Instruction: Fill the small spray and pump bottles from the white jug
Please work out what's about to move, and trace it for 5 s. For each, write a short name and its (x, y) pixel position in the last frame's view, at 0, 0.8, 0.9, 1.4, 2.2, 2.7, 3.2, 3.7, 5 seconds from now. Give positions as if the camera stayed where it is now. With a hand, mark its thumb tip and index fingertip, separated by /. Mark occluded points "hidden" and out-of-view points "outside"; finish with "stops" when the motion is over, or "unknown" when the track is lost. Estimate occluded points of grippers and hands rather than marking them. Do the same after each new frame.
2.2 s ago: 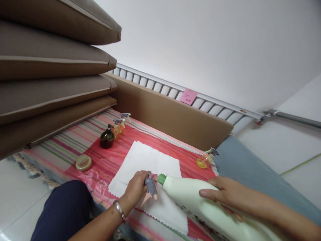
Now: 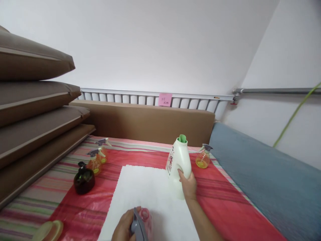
clear pink spray bottle: hidden (144, 218) (143, 218) (140, 229) (140, 230) (140, 229) (140, 229) (140, 230) outside
grey trigger spray head: hidden (139, 226) (140, 225) (180, 205) (145, 208) (145, 210) (148, 208) (146, 210) (144, 209)
right hand: (180, 168)/(183, 170) (141, 237)/(140, 234) (143, 232)/(142, 234) (188, 214)/(187, 210) (150, 211)/(149, 210) (152, 214)/(144, 203) (153, 213)/(147, 201) (153, 215)/(145, 205) (149, 216)/(142, 206)

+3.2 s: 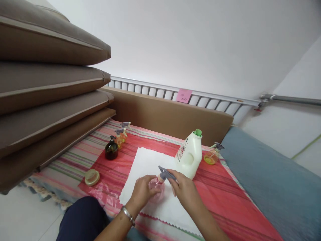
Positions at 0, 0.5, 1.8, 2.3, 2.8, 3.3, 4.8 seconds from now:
left hand: (160, 191)/(158, 176) (159, 190)/(157, 176) (164, 186)/(164, 174) (165, 183)/(161, 173) (166, 184)/(165, 176) (164, 185)/(165, 177) (164, 186)/(164, 176)

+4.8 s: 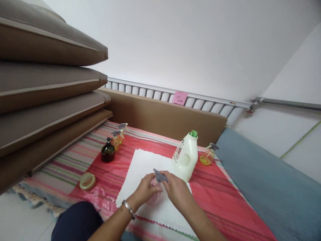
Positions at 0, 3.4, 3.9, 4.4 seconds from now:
clear pink spray bottle: (154, 192) (216, 168) stops
grey trigger spray head: (160, 177) (223, 156) stops
dark green round bottle: (108, 153) (111, 150) (111, 153) (149, 186)
black pump head: (109, 140) (111, 139) (110, 140) (145, 165)
left hand: (161, 188)/(161, 177) (113, 153)/(106, 148) (112, 144)/(110, 144) (146, 174)/(144, 168)

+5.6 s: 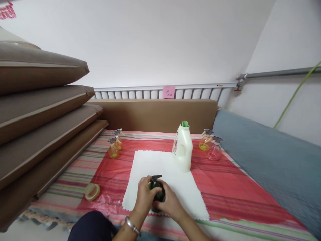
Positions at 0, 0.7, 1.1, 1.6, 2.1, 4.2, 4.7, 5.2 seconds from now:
white detergent jug with green spout: (183, 147) (183, 147) (183, 147) (183, 147) (183, 147) hidden (194, 192) (194, 208)
left hand: (156, 188)/(157, 179) (158, 189)/(157, 178) (159, 189)/(157, 177) (158, 190)/(161, 177) (160, 188)/(159, 174) (158, 196)/(154, 180) stops

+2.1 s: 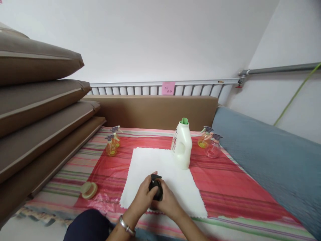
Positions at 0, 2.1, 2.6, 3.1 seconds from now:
white detergent jug with green spout: (182, 144) hidden (194, 193) (194, 209)
left hand: (158, 187)/(158, 173) (156, 194)/(152, 178) stops

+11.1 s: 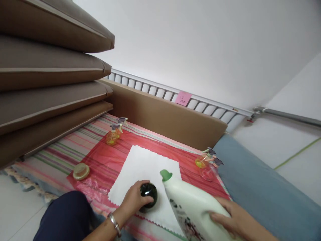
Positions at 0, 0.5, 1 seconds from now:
white detergent jug with green spout: (198, 213) (192, 161) (188, 159)
right hand: (209, 212)/(205, 211) (199, 160)/(201, 163) (188, 163)/(191, 165)

